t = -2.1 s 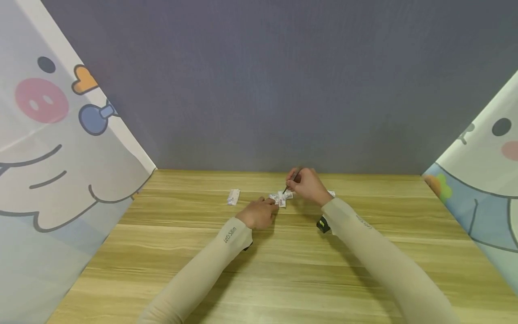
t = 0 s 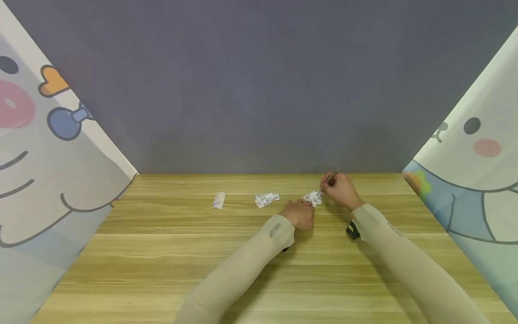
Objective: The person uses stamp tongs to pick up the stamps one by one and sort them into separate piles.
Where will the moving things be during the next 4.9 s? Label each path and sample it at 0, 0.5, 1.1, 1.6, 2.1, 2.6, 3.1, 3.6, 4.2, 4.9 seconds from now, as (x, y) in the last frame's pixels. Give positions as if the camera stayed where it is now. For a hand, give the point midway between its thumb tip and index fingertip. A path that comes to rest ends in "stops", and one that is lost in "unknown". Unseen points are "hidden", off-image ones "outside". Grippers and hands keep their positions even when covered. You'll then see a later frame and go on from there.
metal stamp tongs: (328, 183) (323, 181) (303, 180) (287, 184) stops
left hand: (317, 219) (313, 218) (282, 208) (265, 210) (265, 214) stops
right hand: (325, 187) (320, 182) (300, 185) (283, 189) (276, 189) stops

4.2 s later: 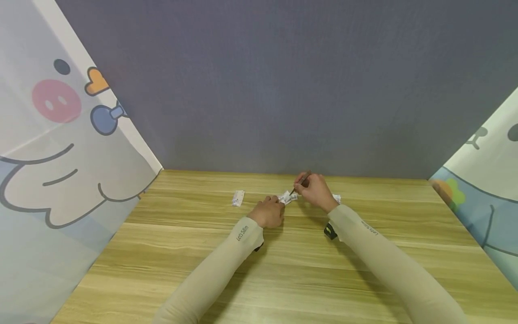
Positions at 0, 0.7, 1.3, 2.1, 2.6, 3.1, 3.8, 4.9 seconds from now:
left hand: (284, 216) (285, 214) (285, 215) (285, 215) (284, 206) (279, 200) stops

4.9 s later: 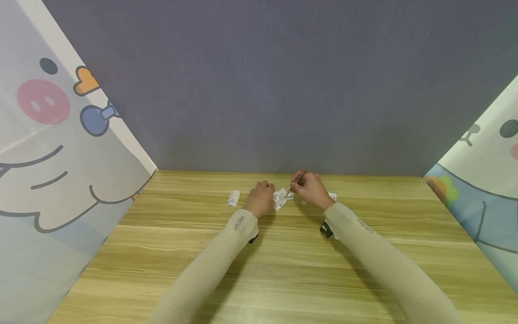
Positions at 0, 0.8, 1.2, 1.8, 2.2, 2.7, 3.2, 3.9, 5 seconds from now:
metal stamp tongs: (297, 183) (296, 182) (306, 175) (337, 173) (343, 179) (344, 182) (334, 177) (298, 182) (296, 178)
small white postage stamp: (281, 193) (280, 194) (287, 188) (315, 189) (327, 197) (328, 198) (328, 198) hidden hidden
left hand: (272, 200) (275, 212) stops
right hand: (291, 187) (291, 185) (301, 178) (332, 177) (342, 184) (345, 188) (330, 182) (295, 187) (291, 181)

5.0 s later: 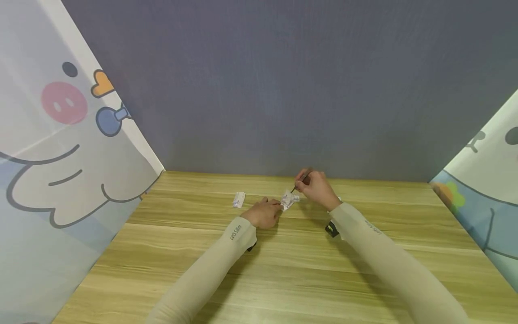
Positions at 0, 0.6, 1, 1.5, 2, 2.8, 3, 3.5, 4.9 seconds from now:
metal stamp tongs: (302, 181) (303, 175) (292, 175) (271, 176) (253, 182) (261, 182) (272, 179) (297, 181) (306, 181)
small cream postage stamp: (287, 195) (287, 191) (276, 191) (255, 194) (240, 200) stops
left hand: (282, 214) (278, 212) (264, 208) (243, 203) (235, 207) (239, 213) (240, 212) (260, 210) (283, 217)
right hand: (296, 184) (297, 179) (287, 179) (264, 181) (246, 185) (256, 184) (266, 182) (293, 185) (301, 185)

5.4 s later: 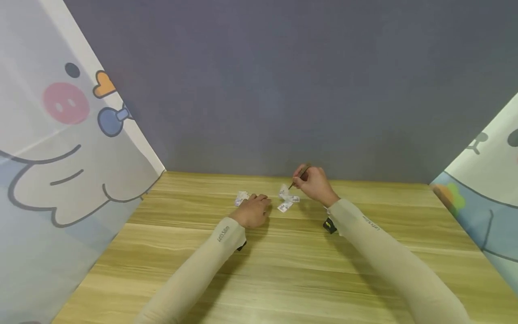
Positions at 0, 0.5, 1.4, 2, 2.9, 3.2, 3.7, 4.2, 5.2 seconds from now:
metal stamp tongs: (299, 177) (282, 178) (252, 184) (256, 184) (297, 189) (301, 192) (299, 190) (314, 184) (348, 191)
small cream postage stamp: (284, 192) (268, 193) (241, 199) stops
small white postage stamp: (285, 205) (285, 205) (285, 205) (285, 205) (285, 205) (285, 205) (285, 208) (297, 201) (332, 209)
left hand: (270, 210) (253, 206) (238, 212) (239, 214) (266, 218) (278, 223) (281, 225) (280, 225) (324, 223)
right hand: (294, 181) (277, 182) (246, 187) (251, 186) (294, 191) (298, 195) (295, 195) (310, 188) (345, 196)

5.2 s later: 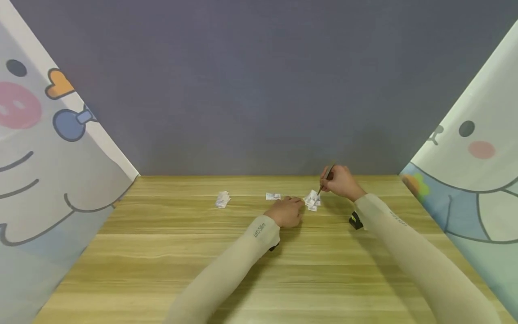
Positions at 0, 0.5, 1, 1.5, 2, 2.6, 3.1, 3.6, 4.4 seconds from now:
metal stamp tongs: (325, 179) (326, 182) (329, 180) (313, 177) (306, 179) (293, 179) (288, 179) (287, 179) (310, 171)
small white postage stamp: (274, 196) (274, 196) (274, 196) (274, 196) (275, 195) (277, 198) (277, 199) (277, 198) (297, 190)
left hand: (305, 212) (313, 216) (312, 216) (290, 209) (278, 210) stops
right hand: (323, 184) (323, 188) (326, 183) (309, 180) (303, 182) (289, 183) (284, 184) (282, 183) (306, 174)

